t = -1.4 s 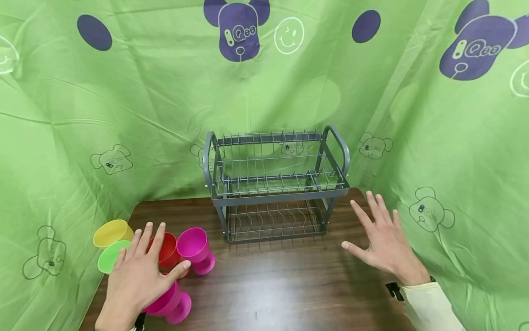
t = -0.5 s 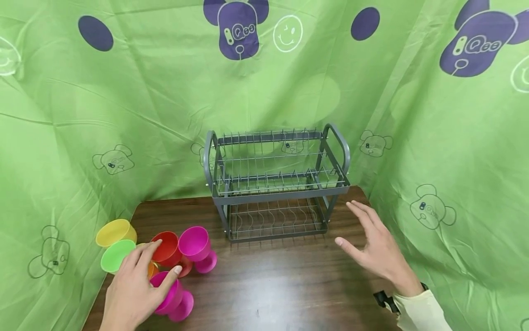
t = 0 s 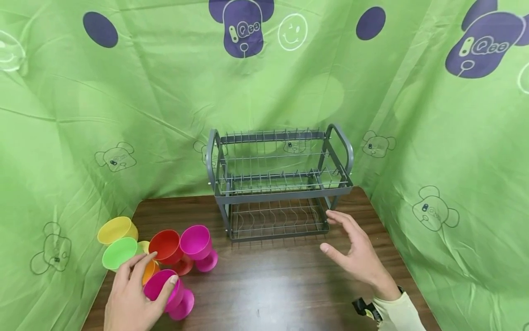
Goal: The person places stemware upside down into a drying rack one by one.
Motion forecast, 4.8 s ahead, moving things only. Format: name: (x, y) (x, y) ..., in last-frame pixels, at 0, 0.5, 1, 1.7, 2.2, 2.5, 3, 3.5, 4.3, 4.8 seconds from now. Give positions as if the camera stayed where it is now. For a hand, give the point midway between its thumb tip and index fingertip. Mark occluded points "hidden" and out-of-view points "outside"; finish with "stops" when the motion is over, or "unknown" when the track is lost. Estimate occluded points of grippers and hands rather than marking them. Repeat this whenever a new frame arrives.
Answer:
magenta plastic wine glass: (169, 295) (169, 295) (169, 295) (170, 293) (174, 291) (184, 289) (218, 289) (242, 290) (252, 281) (253, 277)
left hand: (162, 268) (150, 285) (151, 295) (162, 297) (167, 295) (179, 294) (213, 294) (238, 291) (248, 284) (250, 284)
right hand: (325, 230) (317, 234) (311, 244) (299, 259) (297, 261) (294, 265) (285, 276) (279, 279) (279, 280) (269, 281)

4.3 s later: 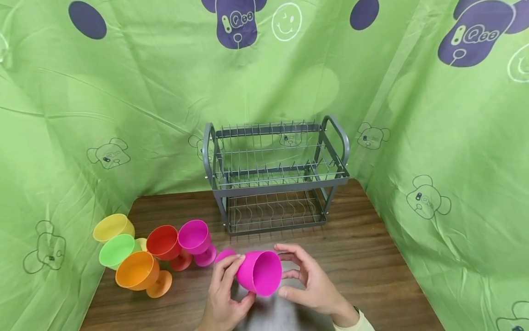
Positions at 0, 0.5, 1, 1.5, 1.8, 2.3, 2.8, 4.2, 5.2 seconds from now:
magenta plastic wine glass: (252, 271) (252, 269) (252, 267) (253, 260) (253, 252) (249, 247) (250, 247) stops
left hand: (248, 276) (249, 275) (251, 273) (253, 267) (242, 266) (236, 261) (246, 256) (251, 250) (250, 248)
right hand: (278, 271) (268, 272) (266, 269) (271, 260) (276, 255) (278, 254) (277, 258) stops

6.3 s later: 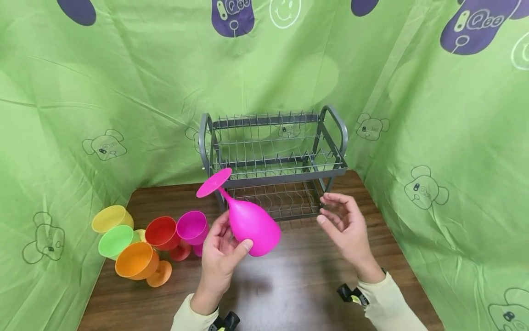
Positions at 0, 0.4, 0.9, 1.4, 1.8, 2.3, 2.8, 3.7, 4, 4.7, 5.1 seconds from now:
magenta plastic wine glass: (246, 219) (247, 204) (259, 173) (271, 149) (282, 124) (305, 115) (310, 117) (320, 125) stops
left hand: (241, 227) (241, 210) (251, 179) (265, 153) (279, 127) (301, 116) (306, 119) (315, 129) (315, 129) (310, 123) (308, 120)
right hand: (324, 209) (346, 185) (346, 163) (341, 157) stops

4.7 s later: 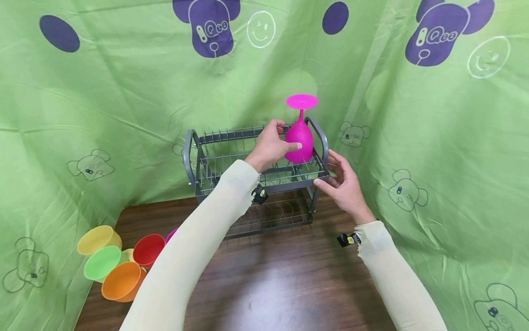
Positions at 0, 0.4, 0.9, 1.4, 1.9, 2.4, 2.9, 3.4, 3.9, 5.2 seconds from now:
orange plastic wine glass: (124, 282) (124, 282) (124, 282) (124, 282) (124, 282) (124, 282) (124, 282) (124, 282) (122, 288) (114, 290)
left hand: (292, 134) (289, 131) (274, 150) (249, 189) (217, 218) (159, 248) (101, 283) (97, 292) (109, 290) (111, 292)
right hand: (322, 166) (322, 166) (323, 168) (326, 181) (319, 204) (300, 227) (280, 246) (277, 250) (273, 250) (258, 252)

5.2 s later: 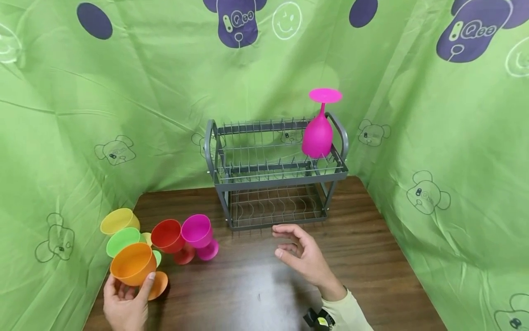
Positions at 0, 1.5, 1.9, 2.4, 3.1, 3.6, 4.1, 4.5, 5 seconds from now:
orange plastic wine glass: (138, 269) (204, 260) (221, 262) (242, 260) (248, 259) (246, 254) (247, 244) (245, 242) (240, 242)
left hand: (131, 273) (200, 254) (218, 256) (241, 256) (248, 257) (245, 254) (232, 247) (231, 254) (233, 246)
right hand: (275, 243) (271, 241) (265, 245) (254, 250) (253, 252) (257, 248) (266, 240) stops

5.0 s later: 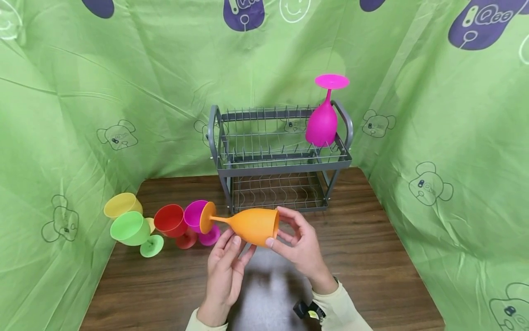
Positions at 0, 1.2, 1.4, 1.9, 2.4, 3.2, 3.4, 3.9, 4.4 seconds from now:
orange plastic wine glass: (245, 225) (240, 226) (240, 226) (235, 212) (231, 195) (248, 134) (253, 125) (266, 110) (278, 109)
left hand: (236, 232) (238, 230) (238, 229) (232, 216) (227, 196) (245, 134) (250, 123) (264, 108) (277, 109)
right hand: (271, 226) (266, 230) (267, 228) (292, 214) (323, 195) (350, 160) (349, 155) (344, 149) (344, 150)

